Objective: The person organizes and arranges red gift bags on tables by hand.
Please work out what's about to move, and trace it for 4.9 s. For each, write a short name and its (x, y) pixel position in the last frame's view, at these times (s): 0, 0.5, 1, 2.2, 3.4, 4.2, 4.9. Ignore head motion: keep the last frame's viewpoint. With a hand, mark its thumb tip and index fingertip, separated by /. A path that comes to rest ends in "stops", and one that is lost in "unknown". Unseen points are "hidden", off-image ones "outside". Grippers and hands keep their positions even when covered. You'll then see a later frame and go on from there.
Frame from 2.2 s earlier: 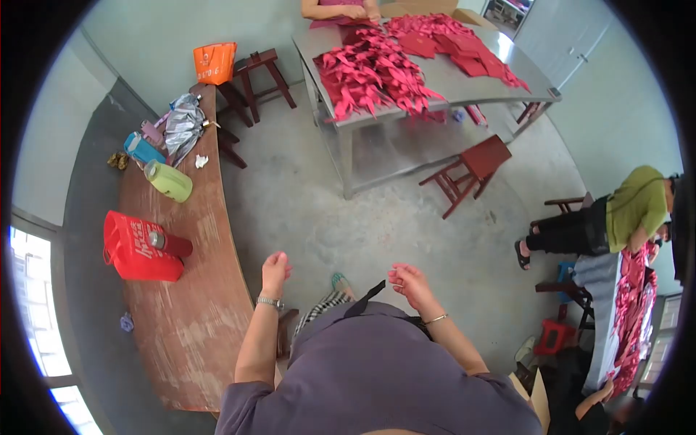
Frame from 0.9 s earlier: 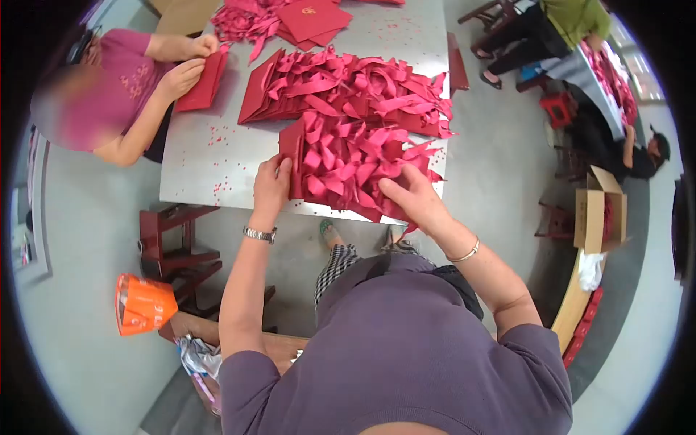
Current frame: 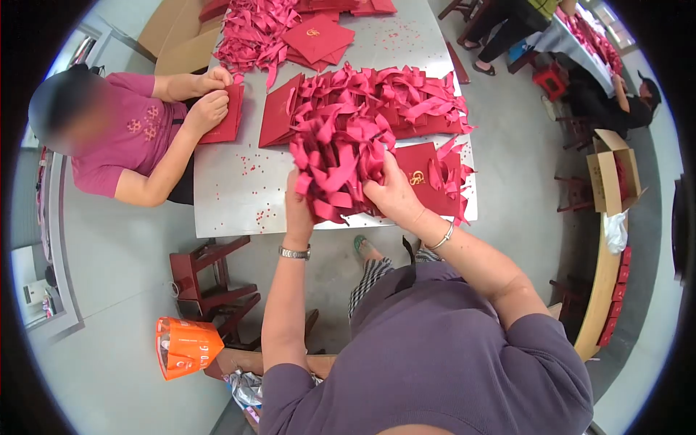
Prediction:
stack of red gift bags: (339, 165) (383, 247) (350, 224) (338, 221) (298, 270) (402, 202) (508, 246)
left hand: (310, 180)/(307, 162) (367, 261)/(364, 197) (333, 247)/(342, 220) (329, 254)/(344, 231) (292, 281)/(307, 253) (398, 209)/(407, 171) unknown
right hand: (366, 182)/(371, 148) (413, 228)/(394, 206) (450, 192)/(441, 172) (427, 298)/(411, 305) (427, 251)/(423, 239) (444, 199)/(443, 174) (572, 225)/(547, 207)

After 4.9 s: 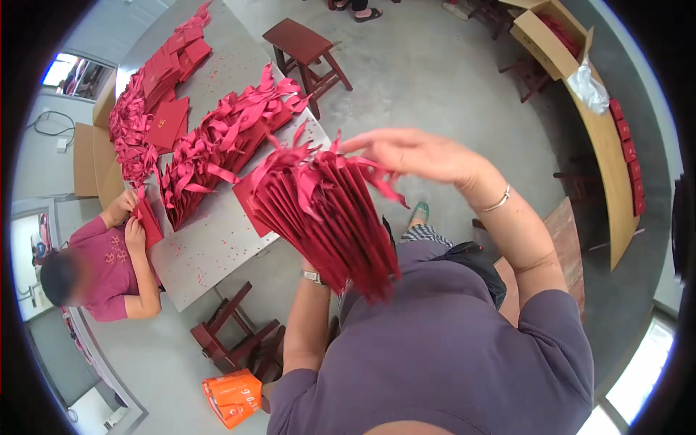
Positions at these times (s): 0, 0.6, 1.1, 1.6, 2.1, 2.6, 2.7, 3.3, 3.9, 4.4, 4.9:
stack of red gift bags: (407, 189) (551, 171) hidden hidden hidden (645, 141) (646, 143) (644, 150) (651, 171) (634, 178) (622, 182)
right hand: (368, 142)/(347, 140) (567, 122)/(533, 121) (611, 67)/(595, 55) (617, 81)/(608, 77) (645, 125)/(647, 122) (644, 157)/(651, 152) (645, 160)/(650, 152) (651, 152)/(653, 157) (660, 178)/(659, 181) (634, 188)/(642, 190) (629, 187)/(631, 192)

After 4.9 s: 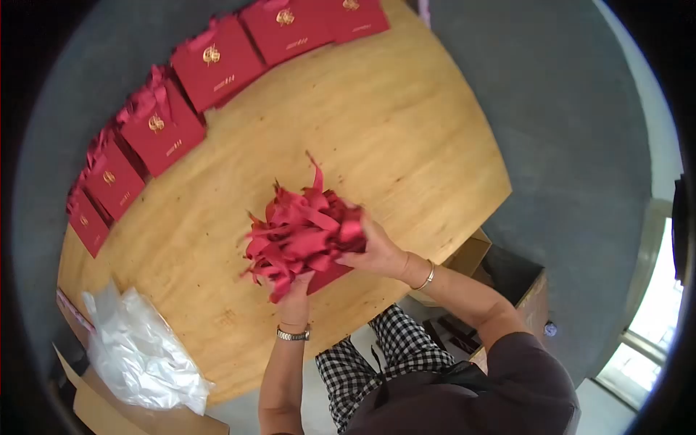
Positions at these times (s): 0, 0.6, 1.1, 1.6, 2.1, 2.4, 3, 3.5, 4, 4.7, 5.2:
stack of red gift bags: (307, 237) (442, 182) (421, 26) (426, 24) (425, 27) (425, 27) hidden hidden hidden hidden hidden
left hand: (308, 284)/(300, 262) (373, 204)/(328, 187) (336, 191)/(280, 160) (337, 191)/(282, 160) (345, 254)/(318, 236) (359, 419)/(344, 409) outside outside outside outside outside
right hand: (334, 257)/(343, 200) (468, 189)/(448, 168) (430, 30)/(427, 28) (446, 28)/(447, 30) (452, 233)/(445, 229) (364, 376)/(360, 369) outside outside outside outside outside

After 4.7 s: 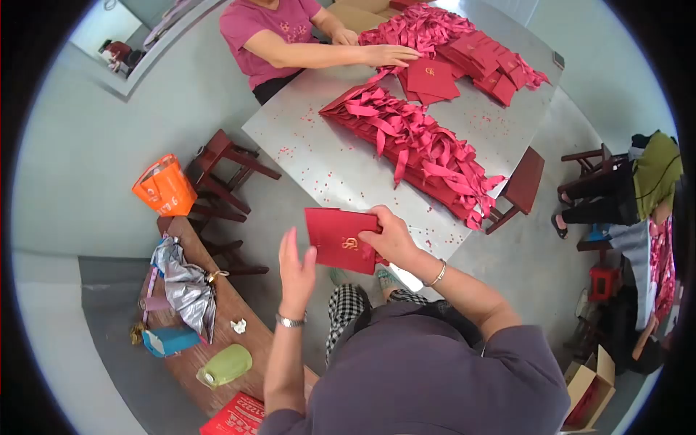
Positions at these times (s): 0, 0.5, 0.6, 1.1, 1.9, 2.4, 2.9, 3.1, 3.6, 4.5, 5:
stack of red gift bags: (375, 120) (375, 120) (375, 120) (383, 127) (386, 114) (388, 116) (361, 124) (325, 138) (344, 166) (329, 147) (320, 152)
small bundle of red gift bags: (343, 239) (332, 91) (339, 97) (361, 101) hidden hidden hidden hidden hidden hidden hidden
left hand: (312, 253)/(295, 233) (308, 124)/(306, 89) (323, 129)/(324, 90) (348, 136)/(354, 95) (347, 114)/(356, 87) (347, 118)/(356, 89) (332, 134)/(334, 97) (309, 138)/(327, 105) (317, 170)/(328, 149) (304, 139)/(325, 141) (305, 153)/(327, 154)
right hand: (364, 232)/(370, 215) (340, 79)/(358, 73) (351, 80)/(368, 81) (390, 106)/(406, 98) (410, 81)/(424, 91) (398, 69)/(399, 83) (355, 94)/(361, 82) (308, 123)/(303, 109) (377, 143)/(384, 134) (311, 162)/(339, 140) (286, 170)/(304, 136)

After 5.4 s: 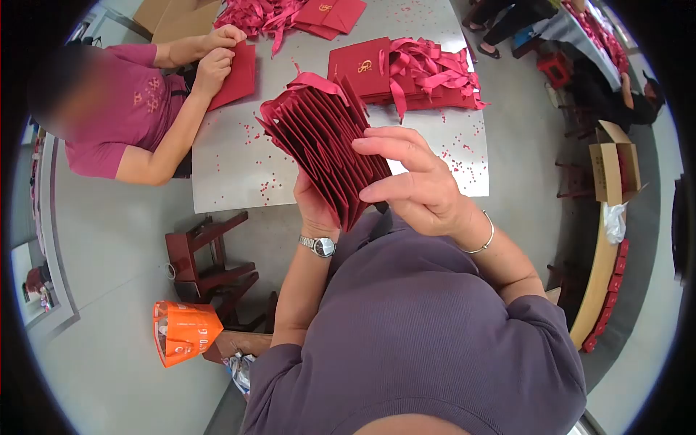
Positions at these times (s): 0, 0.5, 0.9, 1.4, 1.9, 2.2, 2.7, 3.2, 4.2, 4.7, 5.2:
stack of red gift bags: (324, 150) (324, 147) (282, 183) (301, 193) (303, 197) (305, 199) (312, 203) (314, 204) (310, 196) (317, 184) (336, 147)
red gift bag: (360, 70) (360, 70) (360, 70) (352, 65) (371, 60) (372, 58) (311, 62) (320, 217) hidden hidden hidden
red gift bag: hidden hidden hidden hidden hidden hidden (363, 78) (363, 78) (314, 209) (341, 198) hidden
left hand: (299, 162)/(324, 137) (295, 161)/(319, 135) (256, 201)/(265, 181) (271, 206)/(279, 192) unknown
right hand: (393, 190)/(368, 190) (366, 192)/(378, 176) (370, 109)/(358, 75) (368, 81)/(368, 77) (384, 80)/(381, 73) (398, 79)/(390, 71) (366, 67)/(343, 60) (358, 201)/(342, 211) (368, 193)/(351, 195) (349, 162)/(353, 132) (378, 169)/(366, 131)

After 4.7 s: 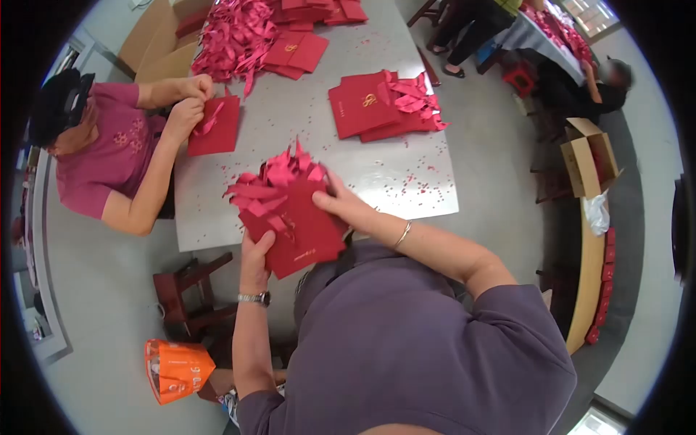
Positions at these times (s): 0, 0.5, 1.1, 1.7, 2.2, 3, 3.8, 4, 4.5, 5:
stack of red gift bags: (288, 217) (304, 182) (297, 175) (355, 193) (512, 280) (571, 209) (611, 219) (615, 227) (619, 235) (620, 252)
left hand: (274, 231)/(266, 211) (295, 214)/(286, 189) (312, 204)/(282, 167) (326, 208)/(332, 189) (488, 251)/(497, 253) (567, 197)/(573, 204) (603, 210)/(601, 215) (608, 218)/(606, 223) (613, 225)/(611, 231) (619, 244)/(616, 244)
right hand: (314, 194)/(317, 167) (345, 199)/(328, 164) (287, 200)/(274, 149) (381, 191)/(395, 137) (548, 255)/(548, 242) (598, 242)/(606, 237) (615, 237)/(620, 234) (618, 244)/(622, 242) (623, 245)/(626, 245) (626, 261)/(618, 264)

